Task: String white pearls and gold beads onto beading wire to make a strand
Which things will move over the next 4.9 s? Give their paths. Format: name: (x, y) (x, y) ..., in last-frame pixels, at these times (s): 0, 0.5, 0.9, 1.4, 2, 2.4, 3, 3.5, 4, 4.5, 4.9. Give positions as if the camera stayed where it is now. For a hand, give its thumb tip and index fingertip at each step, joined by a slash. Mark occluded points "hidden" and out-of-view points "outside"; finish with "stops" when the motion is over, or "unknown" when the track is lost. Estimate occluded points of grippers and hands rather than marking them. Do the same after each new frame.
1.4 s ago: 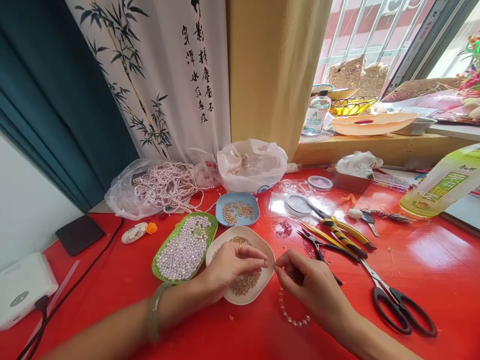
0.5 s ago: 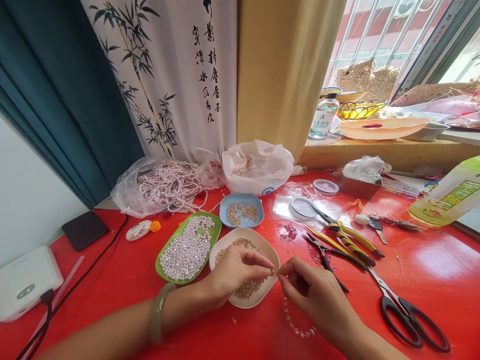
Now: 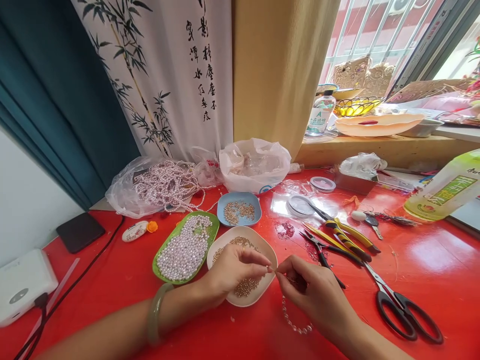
pearl and gold bead strand: (293, 325) (292, 325) (294, 328) (297, 329) (293, 318) (293, 319) (292, 323) (287, 314) (269, 315) (276, 318) (277, 321)
left hand: (269, 272)/(271, 266) (271, 275)/(271, 268) (274, 275)/(268, 270) (276, 273)/(276, 273) (276, 271)/(276, 272) (276, 277)/(277, 275) (276, 287)/(274, 282) (282, 294)/(275, 290) (278, 303)/(273, 300) (278, 276)/(278, 277) (279, 284)/(279, 285)
right hand: (283, 274)/(282, 282) (281, 276)/(279, 286) (271, 272)/(276, 279) (271, 275)/(279, 282) (276, 266)/(267, 264) (278, 265)/(283, 280) (276, 267)/(281, 282) (290, 256)/(293, 272) (292, 246)/(294, 258) (280, 258)/(280, 270) (282, 273)/(271, 276)

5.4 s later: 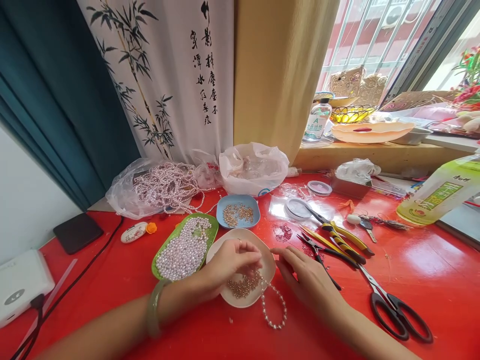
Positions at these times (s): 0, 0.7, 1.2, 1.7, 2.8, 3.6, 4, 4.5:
pearl and gold bead strand: (273, 303) (250, 263) (248, 259) stops
left hand: (264, 256)/(261, 261) (247, 228)/(244, 234) (248, 234)/(246, 238) (248, 237)/(244, 241) (250, 241)/(247, 246) stops
right hand: (281, 260)/(270, 254) (291, 245)/(284, 245) (319, 233)/(321, 240) (318, 254)/(325, 257) (336, 249)/(334, 256) (332, 233)/(329, 239) (325, 240)/(323, 243) (337, 232)/(338, 239)

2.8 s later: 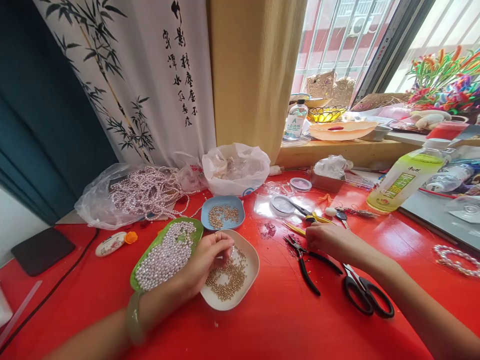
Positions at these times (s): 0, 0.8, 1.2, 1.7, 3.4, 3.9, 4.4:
pearl and gold bead strand: (234, 260) (235, 261) (235, 259) (234, 258) (206, 250) (200, 255) (211, 262)
left hand: (233, 241)/(230, 246) (234, 242)/(230, 247) (234, 241)/(231, 247) (234, 242)/(232, 248) (217, 218)/(216, 222) (218, 219)/(218, 223) (235, 248)/(235, 252)
right hand: (315, 241)/(313, 248) (311, 226)/(309, 232) (305, 234)/(304, 236) (315, 225)/(317, 231) (244, 271)/(243, 283) (247, 269)/(251, 282) (251, 253)/(243, 259)

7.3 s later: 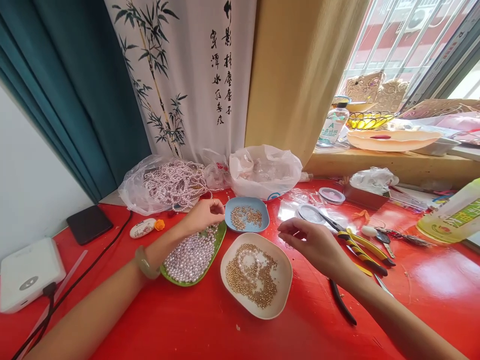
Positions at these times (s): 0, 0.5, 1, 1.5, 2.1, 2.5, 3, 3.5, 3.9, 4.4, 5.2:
pearl and gold bead strand: (253, 265) (257, 265) (255, 268) (255, 267) (253, 273) (253, 272) (252, 273) (262, 266) (260, 269) (260, 273) (267, 281)
left hand: (225, 218)/(224, 217) (264, 244)/(261, 241) (266, 253)/(263, 246) (266, 253)/(264, 245) (266, 254)/(265, 251) (269, 254)/(270, 252) (271, 259)/(263, 254) (252, 286)/(256, 282) (256, 277)/(257, 278) (269, 257)/(266, 256) (276, 273)/(289, 274)
right hand: (282, 234)/(279, 235) (275, 247)/(275, 245) (274, 249)/(277, 253) (275, 252)/(278, 256) (270, 256)/(272, 261) (272, 256)/(272, 254) (276, 264)/(264, 263) (275, 261)/(275, 267) (271, 277)/(272, 282) (270, 281)/(261, 269) (281, 283)/(275, 287)

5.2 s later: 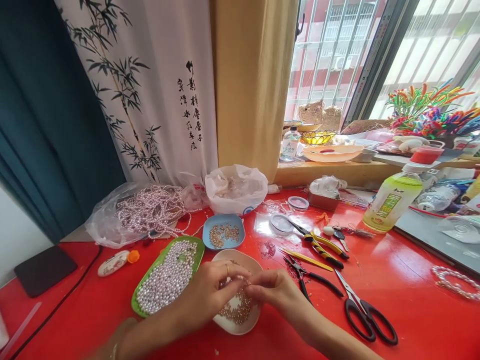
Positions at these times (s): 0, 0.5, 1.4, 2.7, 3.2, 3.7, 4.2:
pearl and gold bead strand: (240, 293) (240, 294) (234, 298) stops
left hand: (243, 281)/(255, 280) (242, 279)/(247, 280) (245, 292)/(238, 297) (241, 274)/(241, 280) (238, 275)/(241, 280) (242, 277)/(247, 276) (244, 275)/(246, 289)
right hand: (246, 289)/(244, 296) (248, 291)/(248, 300) (248, 292)/(246, 298) (248, 282)/(250, 286) (250, 280)/(252, 284) (249, 281)/(251, 284) (246, 282)/(249, 288)

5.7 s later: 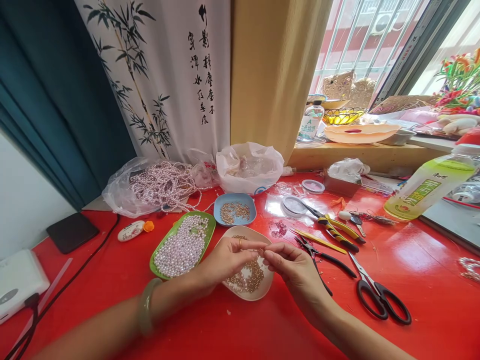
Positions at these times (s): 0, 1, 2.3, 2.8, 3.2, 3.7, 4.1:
pearl and gold bead strand: (251, 270) (253, 274) (243, 263) (244, 263) (245, 260) (246, 262) (248, 263)
black-handled pliers: (313, 253) (313, 253) (313, 253) (312, 254) (305, 241) (282, 246) (281, 264)
left hand: (261, 253)/(269, 247) (264, 264)/(271, 251) (249, 236)/(248, 257) (247, 234)/(248, 253) (247, 235)/(253, 238) (249, 239)/(254, 242) (251, 243)/(256, 246)
right hand: (265, 252)/(265, 254) (264, 253)/(259, 250) (322, 227)/(330, 235) (316, 276)/(320, 257) (329, 235)/(299, 244) (288, 260)/(273, 246) (278, 277)/(268, 272)

